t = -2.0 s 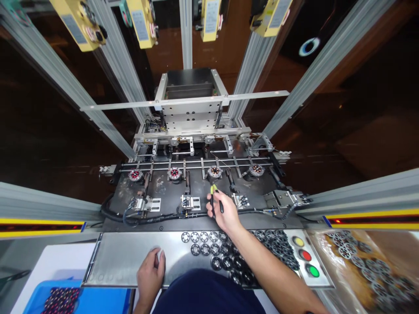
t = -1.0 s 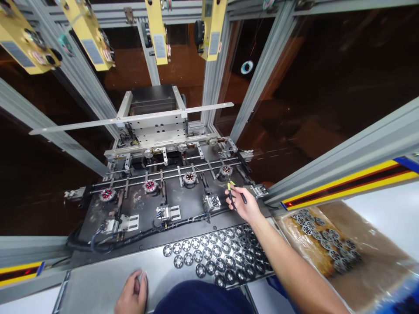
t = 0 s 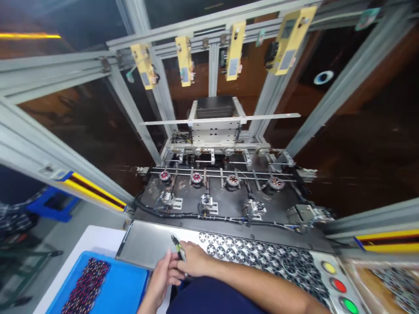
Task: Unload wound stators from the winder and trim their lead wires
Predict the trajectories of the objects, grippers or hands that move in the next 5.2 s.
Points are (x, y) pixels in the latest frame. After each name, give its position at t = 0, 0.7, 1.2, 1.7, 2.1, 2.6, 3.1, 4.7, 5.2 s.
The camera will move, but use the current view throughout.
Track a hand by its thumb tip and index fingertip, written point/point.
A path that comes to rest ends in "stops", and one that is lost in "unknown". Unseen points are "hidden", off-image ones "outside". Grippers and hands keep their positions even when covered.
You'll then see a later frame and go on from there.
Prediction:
red wound stator: (164, 175) (164, 175) (164, 175) (164, 176) (166, 177) (152, 189) (152, 240) hidden (154, 238)
red wound stator: (196, 177) (196, 177) (196, 177) (197, 179) (197, 178) (194, 216) (162, 240) stops
copper wound stator: (232, 180) (232, 180) (232, 180) (232, 180) (232, 180) (232, 180) (232, 180) (235, 178) (162, 239)
left hand: (171, 248)/(180, 253) (176, 250)/(182, 250) (173, 248)/(176, 247) (167, 178)/(166, 172) (167, 178)/(167, 174) (154, 191)/(158, 190) (154, 240)/(155, 239) (237, 179)/(237, 176) (159, 243)/(163, 239)
right hand: (176, 263)/(177, 249) (189, 248)/(205, 258) (206, 183)/(206, 186) (196, 183)/(195, 180) (194, 182)/(193, 178) (192, 221)/(192, 223) (167, 245)/(163, 243) unknown

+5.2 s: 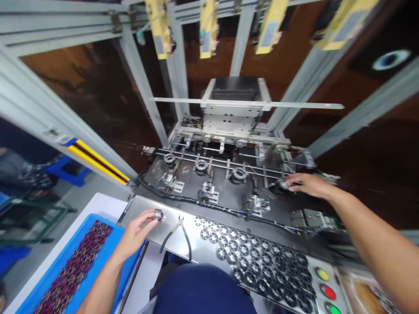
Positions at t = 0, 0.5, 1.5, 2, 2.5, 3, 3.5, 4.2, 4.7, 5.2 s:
copper wound stator: (158, 215) (147, 228) (147, 225) stops
copper wound stator: hidden (283, 185) (156, 225) stops
unwound stator core: (204, 235) (204, 235) (204, 232) (200, 241) (173, 235) (169, 239) (169, 255) (169, 155) stops
left hand: (155, 218)/(160, 215) (151, 230)/(150, 226) (160, 227)/(160, 211) (163, 244)/(158, 223) (166, 236)/(175, 219) (162, 240)/(169, 228) (164, 259)/(177, 241) (144, 218)/(139, 212) stops

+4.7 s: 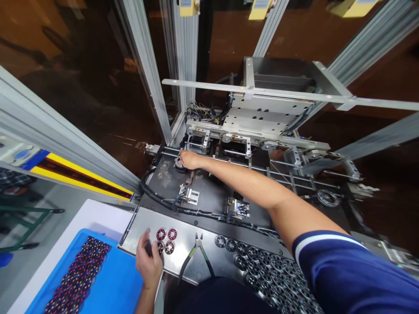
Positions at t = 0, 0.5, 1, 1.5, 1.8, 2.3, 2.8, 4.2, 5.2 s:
unwound stator core: (220, 242) (220, 242) (220, 242) (215, 244) (237, 277) outside (255, 251) (219, 170) (224, 172)
left hand: (154, 240)/(145, 230) (155, 240)/(146, 230) (180, 251)/(177, 240) (220, 249)/(219, 244) (236, 282)/(229, 271) outside/(243, 288) (232, 308)/(223, 266) (203, 281)/(195, 264) (249, 308)/(274, 309)

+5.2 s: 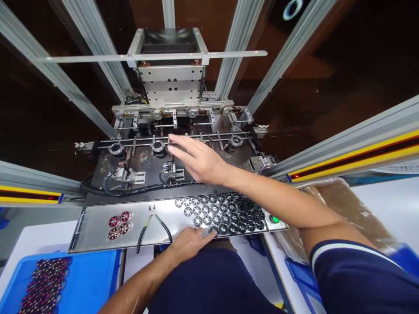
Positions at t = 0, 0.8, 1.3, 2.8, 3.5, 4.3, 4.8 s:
unwound stator core: (213, 230) (175, 223) (174, 239) hidden (198, 143) stops
unwound stator core: (198, 221) (198, 221) hidden (192, 223) (188, 225) (173, 237) (182, 238)
left hand: (199, 239)/(215, 231) (175, 227)/(176, 224) (172, 244)/(171, 230) (190, 229)/(194, 225) (188, 226)/(187, 223) (172, 234)/(170, 218) (177, 246)/(184, 230)
right hand: (186, 157)/(168, 147) (197, 226)/(189, 217) (177, 253)/(170, 247) unknown

